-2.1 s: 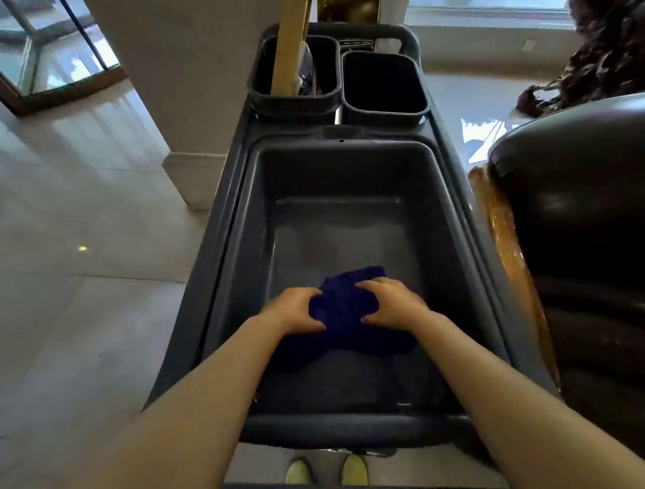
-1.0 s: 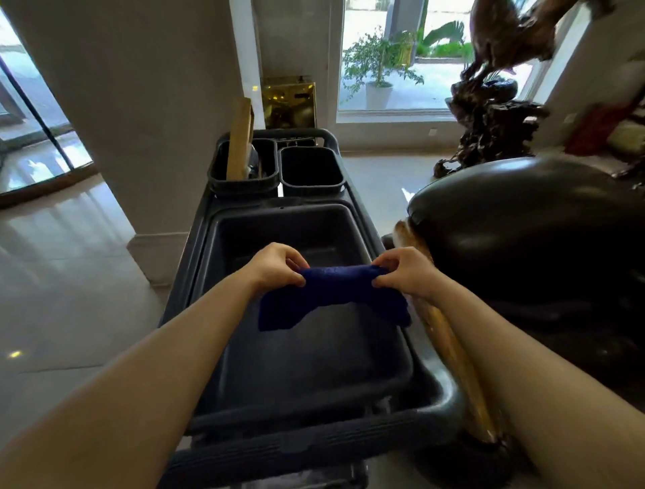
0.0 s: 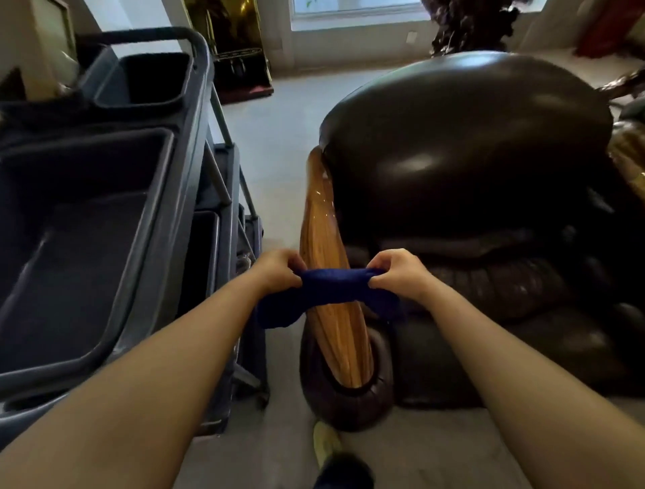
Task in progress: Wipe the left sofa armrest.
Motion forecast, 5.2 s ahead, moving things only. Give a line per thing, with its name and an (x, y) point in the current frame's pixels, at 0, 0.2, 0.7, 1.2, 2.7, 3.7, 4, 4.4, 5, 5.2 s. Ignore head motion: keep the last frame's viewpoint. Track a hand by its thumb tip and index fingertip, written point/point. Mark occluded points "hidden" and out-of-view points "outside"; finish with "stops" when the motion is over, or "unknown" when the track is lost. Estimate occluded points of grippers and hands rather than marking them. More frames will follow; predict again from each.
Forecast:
blue cloth: (333, 287) (336, 285) (331, 258) (328, 248) (321, 187) (321, 188) (323, 202) (342, 168) (566, 164) outside
left hand: (301, 283)/(309, 275) (311, 281)/(317, 274) (312, 255)/(316, 245) (327, 247)/(317, 230) (321, 196)/(319, 177) (316, 191)/(315, 179) (317, 201)/(318, 196) (332, 168)/(336, 160) (556, 149)/(565, 136) outside
right hand: (367, 283)/(363, 272) (363, 284)/(361, 273) (351, 251)/(351, 242) (336, 236)/(355, 223) (320, 194)/(323, 176) (327, 194)/(327, 182) (330, 205)/(329, 196) (353, 170)/(351, 159) (598, 163)/(602, 147) outside

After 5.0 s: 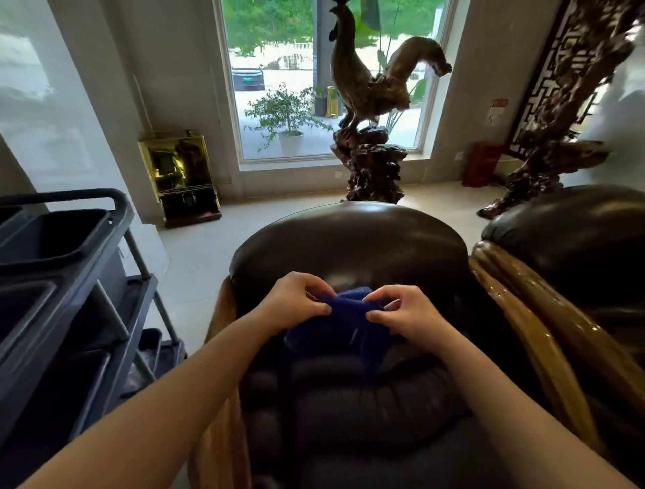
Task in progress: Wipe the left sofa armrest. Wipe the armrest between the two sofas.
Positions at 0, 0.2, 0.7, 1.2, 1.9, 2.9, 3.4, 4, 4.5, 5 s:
blue cloth: (341, 321) (459, 372) (612, 405) (631, 347) (605, 316) (560, 349) (547, 344) (514, 300) (494, 284) (502, 292)
left hand: (329, 310)/(337, 299) (434, 357)/(443, 347) (584, 389)/(601, 383) (607, 337)/(622, 331) (590, 306)/(596, 301) (551, 343)/(539, 336) (551, 347)/(531, 337) (509, 297)/(498, 284) (492, 283)/(481, 273) (502, 295)/(488, 280)
right hand: (365, 318)/(362, 308) (481, 367)/(475, 353) (637, 399)/(625, 386) (639, 340)/(635, 334) (603, 306)/(604, 301) (563, 338)/(551, 325) (551, 345)/(547, 330) (514, 294)/(513, 281) (496, 281)/(493, 270) (506, 294)/(499, 280)

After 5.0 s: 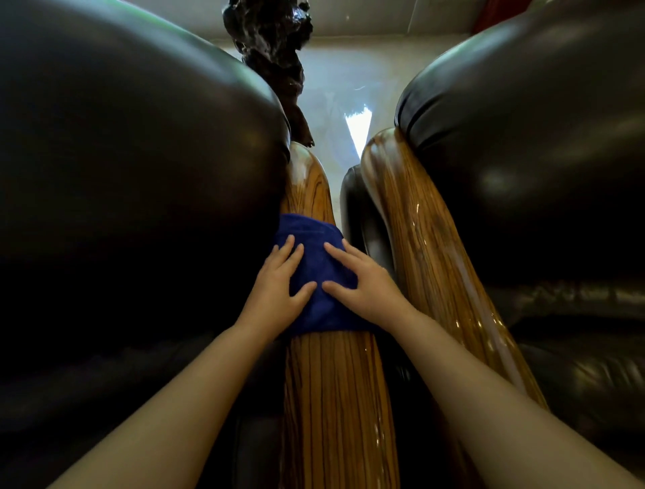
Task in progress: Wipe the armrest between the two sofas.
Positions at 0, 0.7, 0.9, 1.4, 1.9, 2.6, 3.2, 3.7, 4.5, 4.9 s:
blue cloth: (319, 274) (347, 366) (406, 396) outside (589, 487) (505, 387) (436, 230) (425, 220) (419, 202) (438, 233)
left hand: (314, 281)/(299, 237) (317, 353)/(323, 322) (365, 376)/(377, 343) outside (553, 475)/(519, 411) (497, 378)/(475, 335) (432, 223)/(417, 188) (421, 239)/(407, 195) (415, 212)/(412, 180) (425, 243)/(430, 223)
right hand: (323, 282)/(325, 239) (381, 350)/(370, 328) (459, 378)/(441, 346) outside (616, 436)/(591, 395) (499, 367)/(515, 320) (433, 218)/(443, 180) (432, 232)/(435, 190) (429, 211)/(420, 180) (450, 234)/(442, 225)

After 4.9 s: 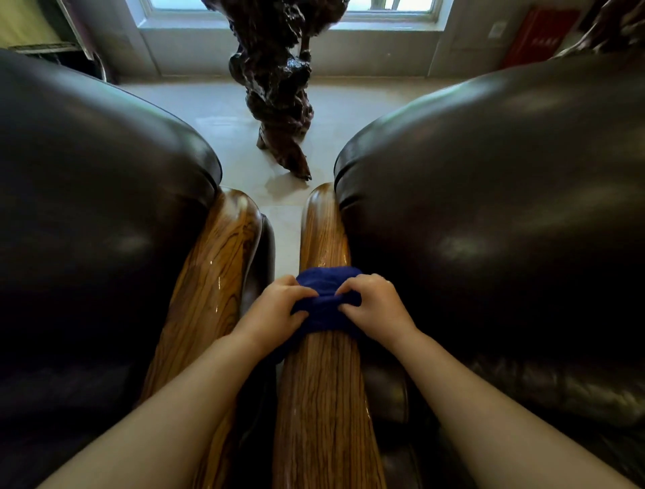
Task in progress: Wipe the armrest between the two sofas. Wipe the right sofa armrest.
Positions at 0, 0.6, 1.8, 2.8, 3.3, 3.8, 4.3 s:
blue cloth: (326, 300) outside hidden outside outside outside outside
left hand: (308, 310)/(321, 289) (561, 264)/outside unknown
right hand: (338, 303)/(332, 293) outside unknown

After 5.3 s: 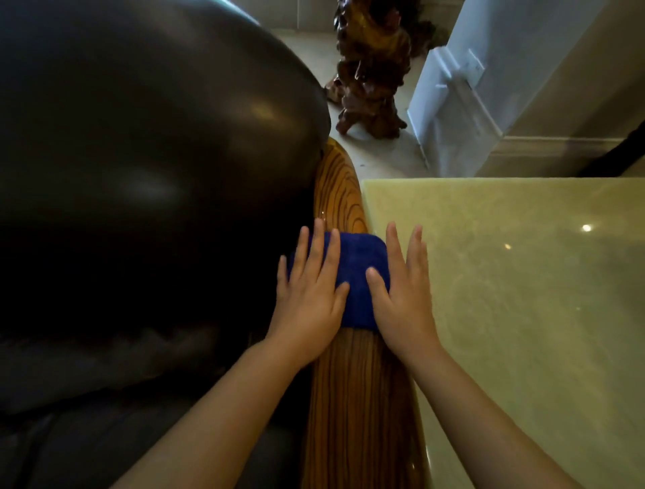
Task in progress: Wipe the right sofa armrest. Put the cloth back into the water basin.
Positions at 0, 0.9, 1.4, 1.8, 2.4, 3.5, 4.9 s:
blue cloth: (351, 279) (349, 215) (348, 282) hidden hidden hidden hidden
left hand: (348, 279)/(334, 228) (345, 225)/(346, 184) (333, 268)/(339, 241) unknown
right hand: (365, 266)/(393, 221) (359, 223)/(354, 192) (361, 256)/(354, 236) unknown

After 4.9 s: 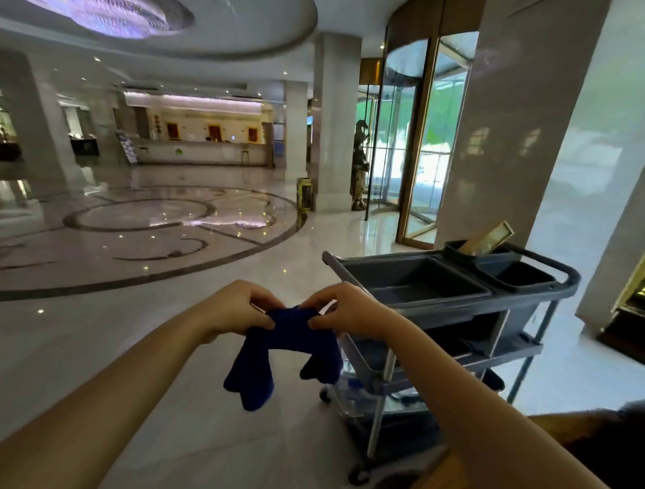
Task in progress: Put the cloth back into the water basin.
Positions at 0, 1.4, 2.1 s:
blue cloth: (288, 338) (390, 236) (391, 309)
left hand: (271, 323)/(288, 311) (387, 228)/(395, 228) (386, 303)/(393, 305)
right hand: (311, 322)/(301, 310) (400, 235)/(400, 231) (394, 312)/(396, 312)

